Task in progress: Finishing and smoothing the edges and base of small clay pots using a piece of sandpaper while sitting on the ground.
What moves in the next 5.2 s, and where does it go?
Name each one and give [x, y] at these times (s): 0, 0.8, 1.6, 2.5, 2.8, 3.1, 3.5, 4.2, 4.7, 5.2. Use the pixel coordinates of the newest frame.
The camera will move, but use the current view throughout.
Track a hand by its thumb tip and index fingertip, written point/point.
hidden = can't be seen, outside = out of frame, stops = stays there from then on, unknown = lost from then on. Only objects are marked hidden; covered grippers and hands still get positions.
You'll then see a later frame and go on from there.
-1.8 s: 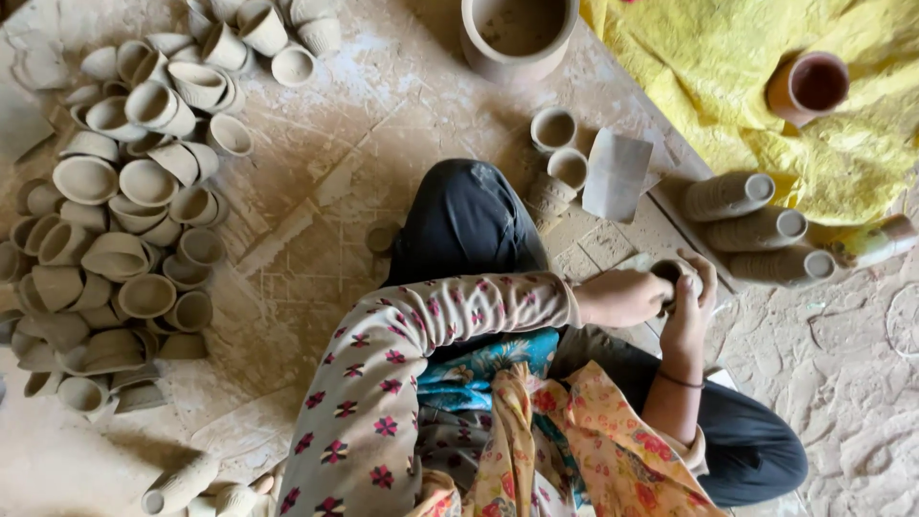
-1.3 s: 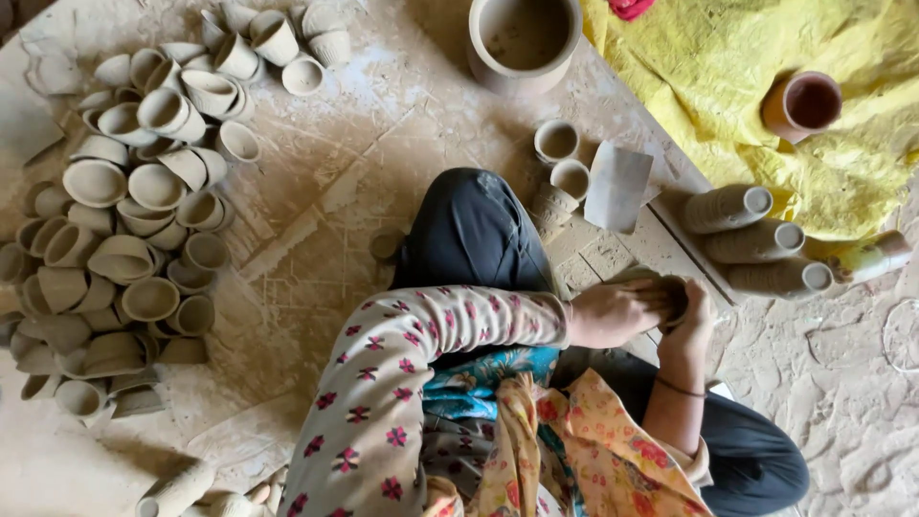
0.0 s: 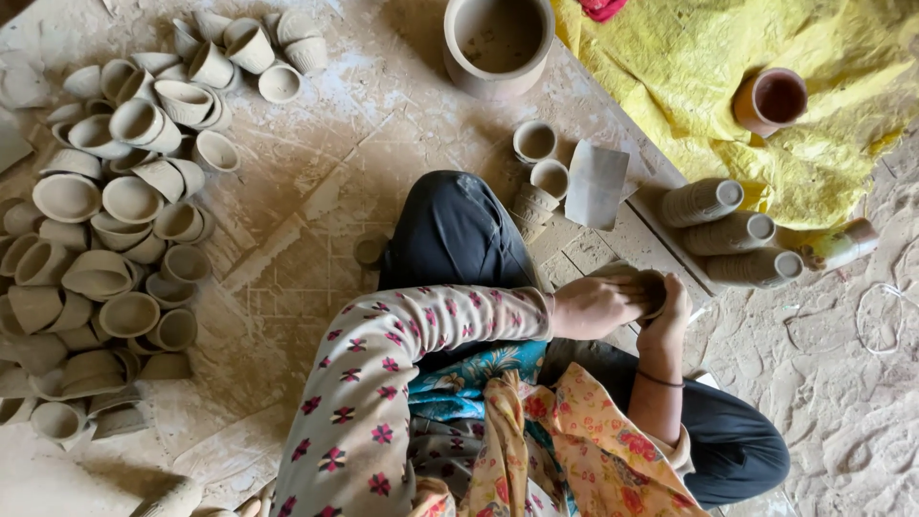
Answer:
small ribbed clay pot: [649, 294] [663, 293] [681, 295] [647, 274] [640, 273] [636, 271] [643, 275] [646, 293] [647, 273] [636, 275]
folded grey sandpaper piece: [617, 276] [625, 286] [621, 256] [603, 254] [615, 255] [614, 252] [625, 250] [609, 262] [628, 250] [609, 242]
left hand: [627, 311]/[640, 310] [647, 324]/[668, 316] [625, 253]/[647, 232] [628, 276]/[652, 261] [627, 271]/[652, 258] [628, 259]/[642, 256] [626, 255]/[646, 243] [625, 289]/[650, 276] [626, 257]/[645, 246] [617, 272]/[643, 252]
right hand: [676, 277]/[649, 277] [691, 288]/[672, 286] [726, 298]/[695, 264] [643, 287]/[641, 272] [635, 290]/[632, 280] [635, 291]/[634, 281] [633, 295]/[640, 277] [627, 296]/[629, 282] [636, 298]/[644, 280] [637, 295]/[636, 281]

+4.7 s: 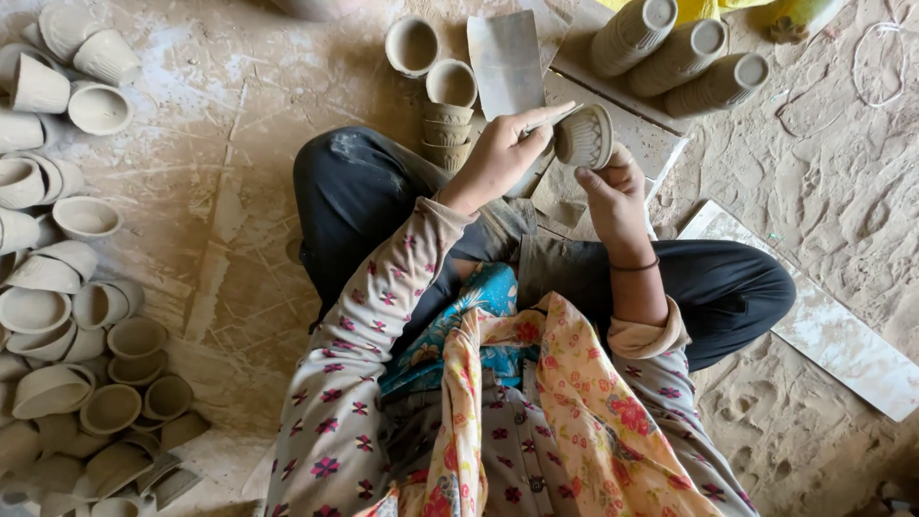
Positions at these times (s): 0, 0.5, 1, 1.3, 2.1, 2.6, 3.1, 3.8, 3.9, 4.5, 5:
small ribbed clay pot: [583, 136] [575, 142] [586, 154] [585, 141] [596, 145] [588, 150] [578, 146] [579, 147] [578, 153] [586, 147] [573, 156]
folded grey sandpaper piece: [550, 122] [529, 119] [544, 146] [536, 128] [534, 138] [533, 127] [546, 122] [530, 126] [534, 132] [536, 135] [525, 131]
left hand: [549, 132]/[568, 107] [552, 149]/[571, 114] [549, 147]/[566, 119] [553, 153]/[566, 116] [563, 153]/[580, 126] [560, 152]/[574, 124] [548, 145]/[558, 108] [549, 151]/[564, 117] [546, 152]/[557, 113] [555, 158]/[581, 135] [549, 154]/[572, 121]
right hand: [582, 171]/[584, 146] [583, 165]/[577, 149] [610, 155]/[599, 143] [582, 163]/[586, 130] [588, 161]/[588, 140] [591, 157]/[586, 144] [571, 170]/[580, 137] [584, 160]/[579, 144] [593, 156]/[584, 140] [569, 166]/[573, 150] [561, 181]/[567, 165]

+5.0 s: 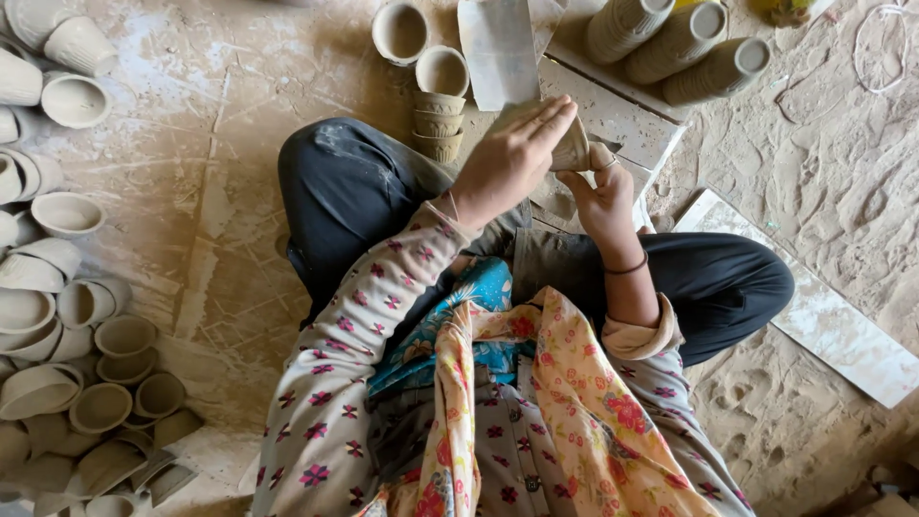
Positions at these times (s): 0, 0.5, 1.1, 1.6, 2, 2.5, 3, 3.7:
small ribbed clay pot: [572, 146] [567, 147] [679, 135] [673, 134] [673, 133] [679, 128] [650, 117] [650, 117]
folded grey sandpaper piece: [523, 119] [522, 102] [523, 84] [536, 88] [536, 87] [394, 54] [365, 44] [367, 39]
left hand: [547, 144]/[571, 109] [519, 122]/[540, 86] [512, 106]/[529, 63] [517, 110]/[538, 69] [519, 111]/[539, 71] [355, 29]/outside [315, 29]/[321, 7] [316, 26]/outside
right hand: [559, 172]/[565, 155] [570, 177]/[582, 153] [680, 135]/[678, 138] [697, 122]/[678, 130] [696, 124]/[678, 130] [661, 133]/[705, 108] [473, 76]/[449, 66] [434, 48]/[419, 23]

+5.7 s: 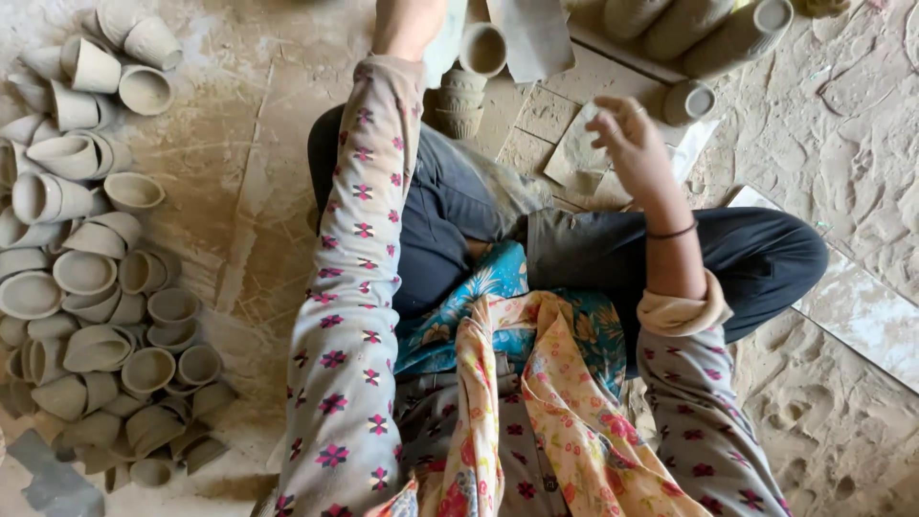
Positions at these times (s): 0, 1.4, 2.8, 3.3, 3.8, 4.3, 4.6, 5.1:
folded grey sandpaper piece: [444, 36] [384, 30] [598, 58] [622, 96] [629, 131] [604, 141] [591, 140] [599, 170]
small ribbed clay pot: [482, 50] [555, 53] [631, 140] [635, 153] [616, 158] [600, 162] [594, 158] hidden
left hand: outside/[486, 7] [329, 11]/outside [567, 97]/[592, 65] [574, 120]/[609, 90] [596, 174]/[620, 150] [615, 166]/[591, 97] [607, 146]/[581, 94] [602, 215]/[636, 144]
right hand: [601, 117]/[595, 105] [558, 63]/[531, 64] [660, 92]/[632, 102] [643, 109]/[613, 87] [639, 108]/[599, 101] [592, 133]/[575, 125] [586, 128]/[563, 139] [584, 170]/[574, 136]

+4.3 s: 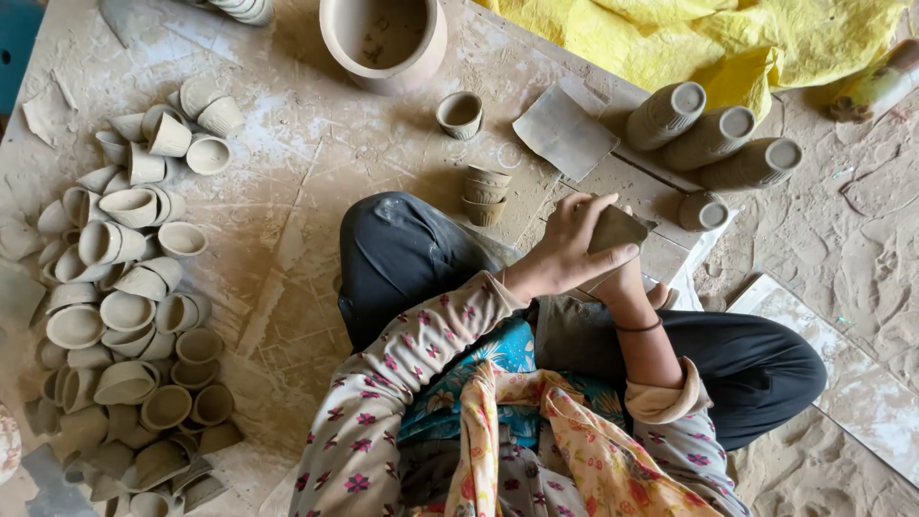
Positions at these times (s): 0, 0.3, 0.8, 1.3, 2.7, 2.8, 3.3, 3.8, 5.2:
folded grey sandpaper piece: [617, 233] [606, 231] [611, 261] [595, 238] [594, 243] [601, 234] [603, 257] stops
left hand: [628, 257]/[607, 193] [620, 240]/[598, 189] [613, 303]/[647, 243] [600, 231]/[591, 191] [598, 238]/[595, 205] [603, 234]/[595, 196] [615, 263]/[625, 240] [622, 297]/[663, 279] [621, 290]/[661, 271]
right hand: [608, 221]/[591, 212] [602, 217]/[580, 224] [598, 256]/[591, 223] [603, 240]/[603, 221] [623, 233]/[621, 217] [614, 239]/[623, 215] [611, 240]/[608, 222] [634, 222]/[636, 210] [636, 227]/[626, 213]

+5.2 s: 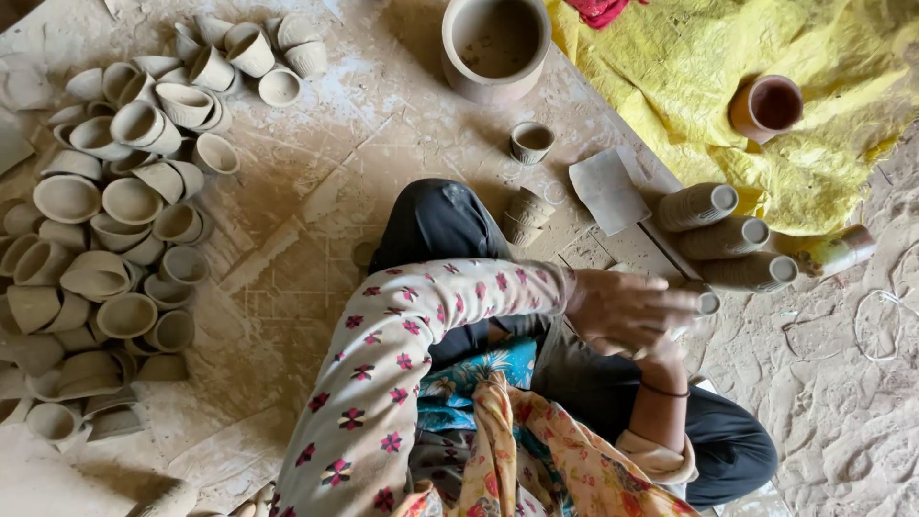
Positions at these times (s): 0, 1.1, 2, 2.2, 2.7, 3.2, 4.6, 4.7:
folded grey sandpaper piece: [627, 312] [633, 295] [628, 314] [619, 331] [624, 319] [640, 290] [635, 316] [641, 308]
left hand: [633, 346]/[679, 338] [642, 295]/[644, 268] [634, 340]/[653, 318] [627, 346]/[662, 328] [631, 347]/[657, 328] [650, 301]/[654, 265] [646, 333]/[677, 298] [648, 314]/[658, 294]
right hand: [633, 305]/[626, 291] [633, 307]/[645, 293] [611, 306]/[623, 287] [623, 304]/[621, 289] [624, 306]/[621, 291] [635, 304]/[651, 291] [645, 307]/[649, 285] [642, 296]/[634, 285]

